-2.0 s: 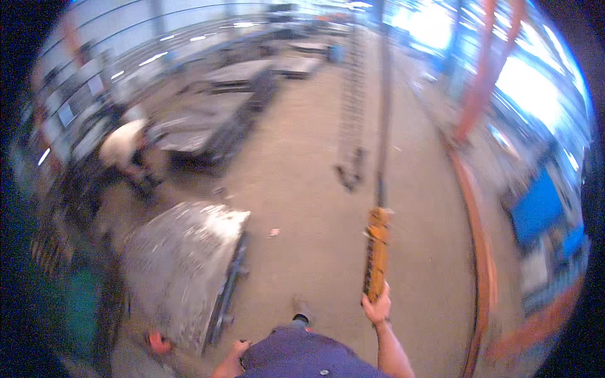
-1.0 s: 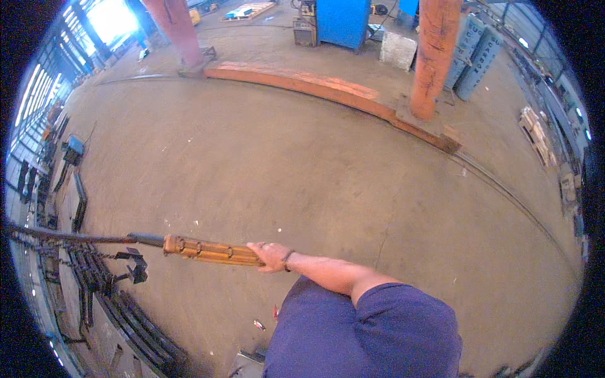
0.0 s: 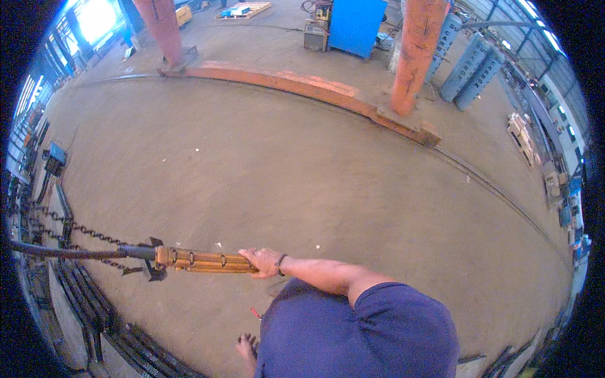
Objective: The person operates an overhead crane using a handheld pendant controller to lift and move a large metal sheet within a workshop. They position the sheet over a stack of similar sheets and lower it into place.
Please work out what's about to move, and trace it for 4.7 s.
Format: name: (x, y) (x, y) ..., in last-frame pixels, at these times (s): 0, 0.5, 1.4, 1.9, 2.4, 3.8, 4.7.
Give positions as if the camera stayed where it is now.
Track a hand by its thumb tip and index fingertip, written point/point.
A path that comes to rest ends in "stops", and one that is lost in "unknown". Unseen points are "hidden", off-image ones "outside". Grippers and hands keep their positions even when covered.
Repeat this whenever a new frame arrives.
yellow crane pendant controller: (206, 262) (216, 255) (188, 230) (165, 188) (136, 203) (75, 188) (59, 178)
left hand: (244, 333)/(244, 333) (277, 334)/(277, 336) (244, 317)/(247, 320) (198, 298)/(204, 301) (174, 291)/(177, 294) (77, 189)/(80, 186) (75, 186)/(78, 184)
right hand: (252, 274)/(241, 251) (254, 269)/(244, 245) (219, 244)/(213, 223) (190, 207)/(186, 187) (154, 215)/(152, 199) (82, 190)/(84, 190) (77, 193)/(79, 193)

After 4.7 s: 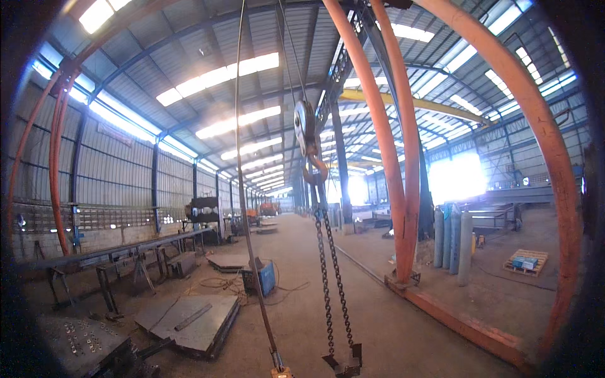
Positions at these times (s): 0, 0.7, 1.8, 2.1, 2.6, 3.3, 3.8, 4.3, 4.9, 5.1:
yellow crane pendant controller: (282, 372) outside outside outside outside outside outside (332, 364) (347, 366) (324, 362)
right hand: outside outside outside outside outside outside outside outside outside outside/(333, 376)

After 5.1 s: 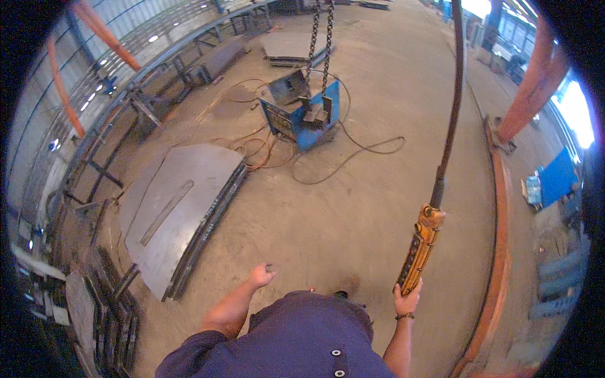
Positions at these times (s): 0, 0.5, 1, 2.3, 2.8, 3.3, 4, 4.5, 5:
yellow crane pendant controller: (420, 249) (385, 194) (402, 159) (370, 140) (380, 112) (363, 85) (373, 76) (391, 57) (390, 57)
lifting chains with plate clamps: (320, 55) (320, 55) (320, 55) (342, 36) (342, 30) (324, 27) (328, 19) (332, 15) (352, 15)
left hand: (275, 274)/(269, 265) (279, 305)/(274, 305) (266, 198)/(251, 198) (348, 39)/(345, 38) (348, 35)/(345, 35) (337, 28)/(328, 23) (334, 37)/(320, 30) (344, 21)/(335, 16) (356, 17)/(352, 15)
right hand: (397, 285)/(419, 275) (381, 234)/(395, 219) (392, 190)/(409, 180) (370, 161)/(385, 155) (375, 129)/(387, 127) (372, 104)/(378, 98) (382, 87)/(386, 84) (391, 65)/(398, 64) (388, 62)/(396, 62)

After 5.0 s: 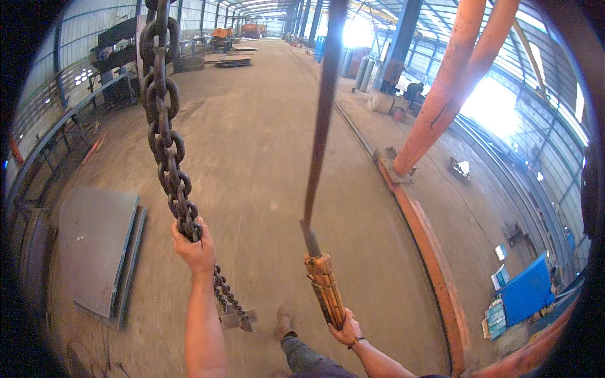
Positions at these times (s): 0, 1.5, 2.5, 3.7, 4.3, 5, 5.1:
yellow crane pendant controller: (325, 291) (281, 182) (251, 176) (240, 171) (265, 178) (283, 163) (282, 160)
lifting chains with plate clamps: (184, 213) (218, 96) (212, 89) (229, 90) (242, 77) (217, 102) (214, 98)
left hand: (198, 220)/(185, 217) (221, 107)/(215, 101) (226, 100)/(217, 98) (239, 84)/(233, 82) (247, 85)/(239, 82) (222, 93)/(214, 92) (218, 90)/(211, 89)
right hand: (330, 325)/(345, 308) (276, 205)/(292, 198) (261, 196)/(268, 188) (247, 193)/(257, 185) (274, 192)/(280, 187) (292, 178)/(297, 172) (289, 175)/(294, 168)

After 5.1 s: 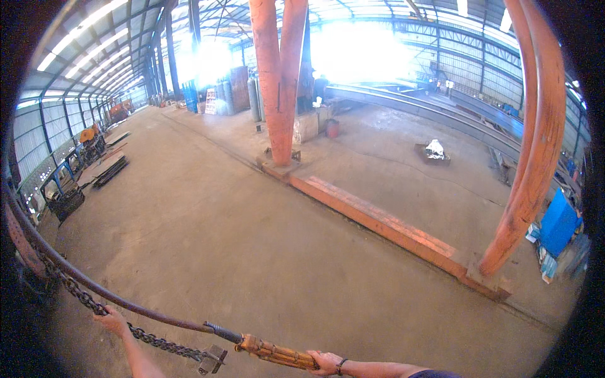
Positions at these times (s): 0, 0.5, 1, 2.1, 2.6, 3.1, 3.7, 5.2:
yellow crane pendant controller: (278, 352) (231, 332) (207, 335) (183, 311) (177, 283) (168, 276) (156, 246) (152, 224)
lifting chains with plate clamps: (106, 313) (90, 282) (89, 246) (83, 225) (94, 211) (91, 201) (84, 207) (87, 190)
left hand: (100, 303)/(90, 308) (92, 277)/(83, 282) (98, 247)/(89, 249) (93, 230)/(85, 232) (104, 217)/(95, 216) (101, 207)/(93, 207) (94, 209)/(87, 211) (95, 192)/(90, 194)
right hand: (310, 371)/(305, 354) (258, 352)/(257, 335) (235, 347)/(230, 330) (207, 323)/(204, 309) (198, 292)/(192, 279) (186, 285)/(183, 274) (170, 248)/(167, 242) (165, 222)/(162, 219)

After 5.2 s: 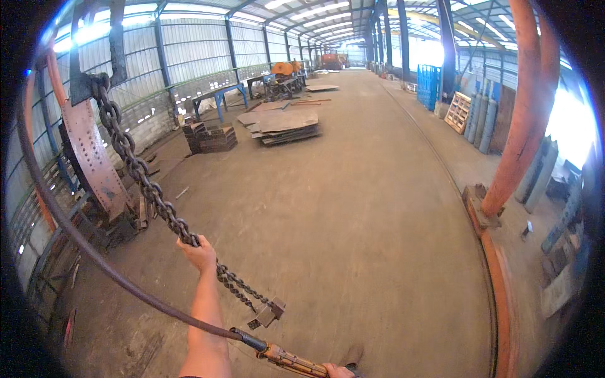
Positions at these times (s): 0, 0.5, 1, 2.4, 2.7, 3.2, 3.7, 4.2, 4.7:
yellow crane pendant controller: (295, 363) (319, 330) (320, 327) (333, 259) (338, 245) (340, 241) (350, 218) (347, 214) (346, 191)
lifting chains with plate clamps: (178, 225) (204, 199) (221, 176) (268, 141) (266, 138) (269, 133) (284, 123) (292, 113) (289, 111)
left hand: (197, 235)/(182, 235) (221, 211)/(204, 211) (234, 183)/(219, 181) (277, 147)/(268, 144) (277, 145)/(268, 144) (277, 138)/(269, 137) (290, 128)/(283, 125) (299, 117)/(291, 114) (297, 116)/(290, 115)
right hand: outside/(320, 365) (344, 349)/(346, 333) (340, 345)/(343, 327) (351, 272)/(353, 260) (357, 257)/(356, 246) (356, 253)/(359, 244) (365, 226)/(367, 219) (361, 222)/(364, 217) (362, 198)/(362, 192)

